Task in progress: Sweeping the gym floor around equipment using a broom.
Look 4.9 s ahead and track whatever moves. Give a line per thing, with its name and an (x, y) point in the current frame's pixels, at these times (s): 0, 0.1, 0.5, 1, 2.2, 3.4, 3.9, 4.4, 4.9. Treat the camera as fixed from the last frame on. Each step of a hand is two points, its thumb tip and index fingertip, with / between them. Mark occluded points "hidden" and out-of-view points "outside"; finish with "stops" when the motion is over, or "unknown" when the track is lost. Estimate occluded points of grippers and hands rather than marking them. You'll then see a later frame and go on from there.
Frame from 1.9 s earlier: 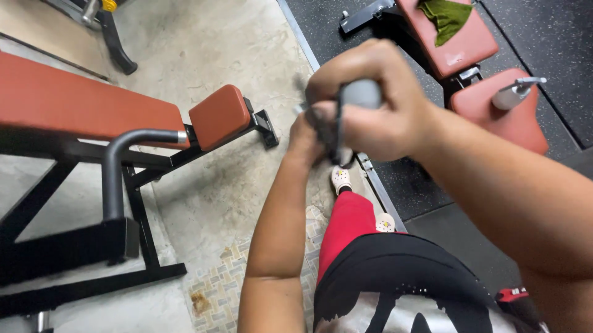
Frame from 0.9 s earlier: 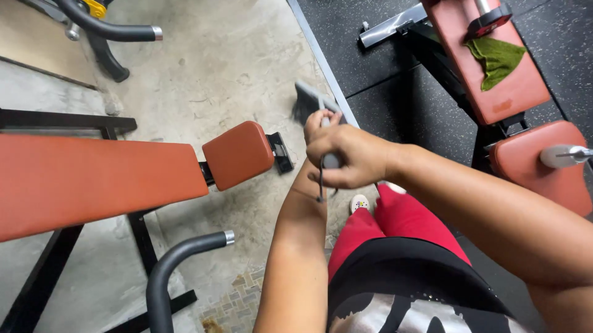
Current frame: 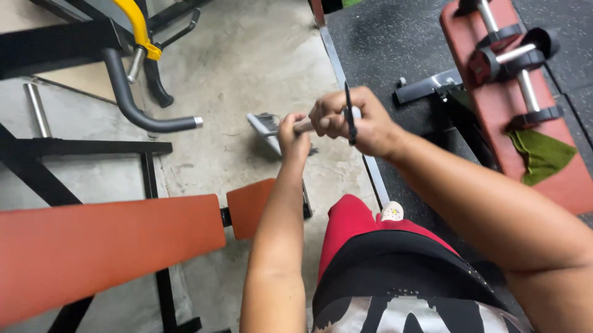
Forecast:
grey long-handled string mop: (301, 126) (291, 119) (283, 83) outside (272, 59) outside outside outside outside
left hand: (303, 124)/(303, 117) (293, 121)/(293, 115) (309, 94)/(310, 89) (339, 27)/(341, 23) (279, 81)/(282, 78) outside outside outside outside
right hand: (323, 124)/(338, 133) (315, 112)/(327, 119) (311, 48)/(312, 54) outside (284, 7)/(290, 23) outside outside outside outside

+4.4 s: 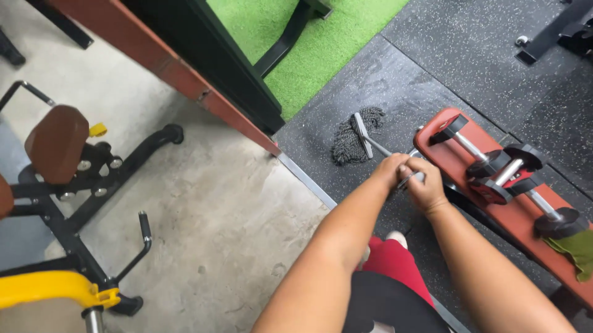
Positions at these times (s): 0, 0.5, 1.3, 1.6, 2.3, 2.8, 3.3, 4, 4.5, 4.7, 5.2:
grey long-handled string mop: (386, 154) (418, 84) (513, 22) (534, 10) (462, 38) (389, 137) (444, 54) outside (465, 27) (442, 55) outside
left hand: (410, 167)/(411, 164) (437, 78)/(435, 77) (509, 41)/(503, 44) (525, 34)/(517, 40) (439, 82)/(438, 84) (382, 136)/(392, 146) (405, 98)/(408, 105) (481, 4)/(487, 10) (430, 77)/(434, 80) (405, 104)/(408, 110) (435, 57)/(448, 67)
right hand: (402, 171)/(404, 175) (431, 57)/(430, 70) outside outside outside unknown

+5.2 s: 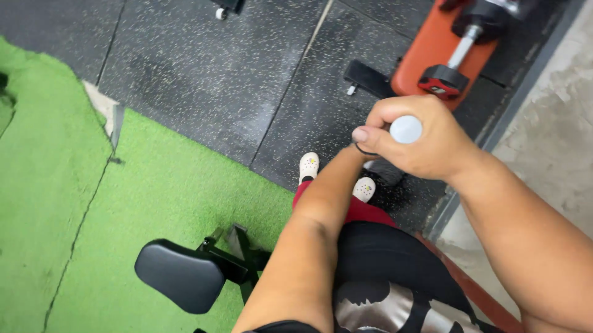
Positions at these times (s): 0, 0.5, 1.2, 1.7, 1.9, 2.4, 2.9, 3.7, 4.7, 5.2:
grey long-handled string mop: (394, 148) (266, 105) (434, 169) (484, 191) (429, 180) (258, 123) (241, 99) (301, 107) (25, 30) (139, 31)
left hand: (410, 143)/(416, 121) (278, 107)/(285, 99) (431, 167)/(435, 159) (492, 186)/(495, 174) (445, 166)/(453, 152) (277, 126)/(284, 114) (264, 104)/(267, 94) (350, 112)/(354, 105) (98, 46)/(95, 33) (208, 48)/(208, 39)
right hand: (360, 136)/(371, 143) (260, 132)/(274, 136) (486, 180)/(486, 192) (488, 192)/(497, 204) (412, 188)/(425, 200) (227, 154)/(242, 158) (212, 99)/(225, 116) (180, 70)/(206, 81) outside outside

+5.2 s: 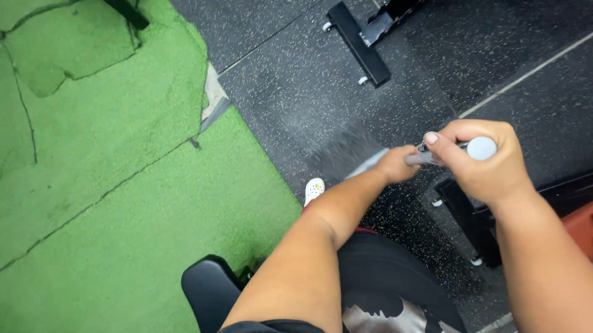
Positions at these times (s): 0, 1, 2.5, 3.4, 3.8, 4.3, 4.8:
grey long-handled string mop: (417, 159) (299, 40) (343, 104) outside (138, 7) (261, 142) (189, 98)
left hand: (419, 167)/(421, 158) (327, 68)/(329, 66) (365, 128)/(372, 121) (162, 7)/outside (192, 40)/(198, 31) (284, 161)/(297, 153) (247, 118)/(260, 106)
right hand: (432, 139)/(436, 154) outside (322, 46)/(328, 72) outside outside (241, 96)/(242, 119) (105, 44)/(114, 56)

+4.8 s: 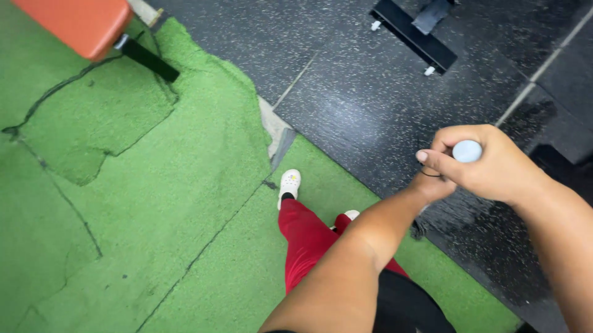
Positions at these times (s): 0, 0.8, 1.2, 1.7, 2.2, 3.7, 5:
grey long-handled string mop: (443, 176) (291, 46) (397, 122) (544, 215) (451, 159) outside outside
left hand: (463, 171)/(469, 152) (301, 63)/(309, 53) (383, 125)/(391, 114) (523, 214)/(526, 206) (464, 157)/(456, 150) outside outside
right hand: (422, 159)/(435, 169) (304, 21)/(314, 47) (470, 128)/(466, 156) outside (420, 114)/(433, 126) outside outside

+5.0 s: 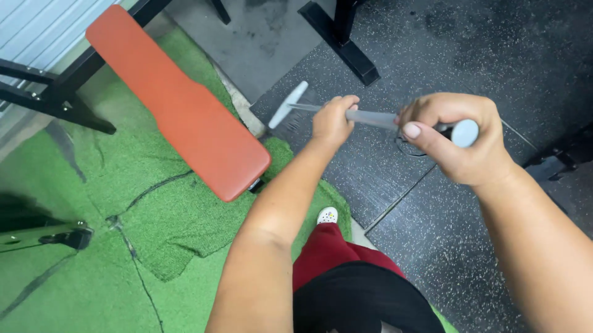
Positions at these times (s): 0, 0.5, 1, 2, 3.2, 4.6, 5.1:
grey long-handled string mop: (359, 117) (427, 200) (476, 203) (276, 16) (499, 125) outside (463, 56)
left hand: (355, 109)/(357, 102) (414, 189)/(422, 175) (491, 205)/(486, 201) (287, 53)/(290, 42) (503, 152)/(505, 145) (352, 36)/(356, 28) (468, 96)/(469, 93)
right hand: (405, 132)/(418, 147) (493, 236)/(494, 249) (444, 176)/(455, 184) outside (488, 83)/(508, 82) outside outside

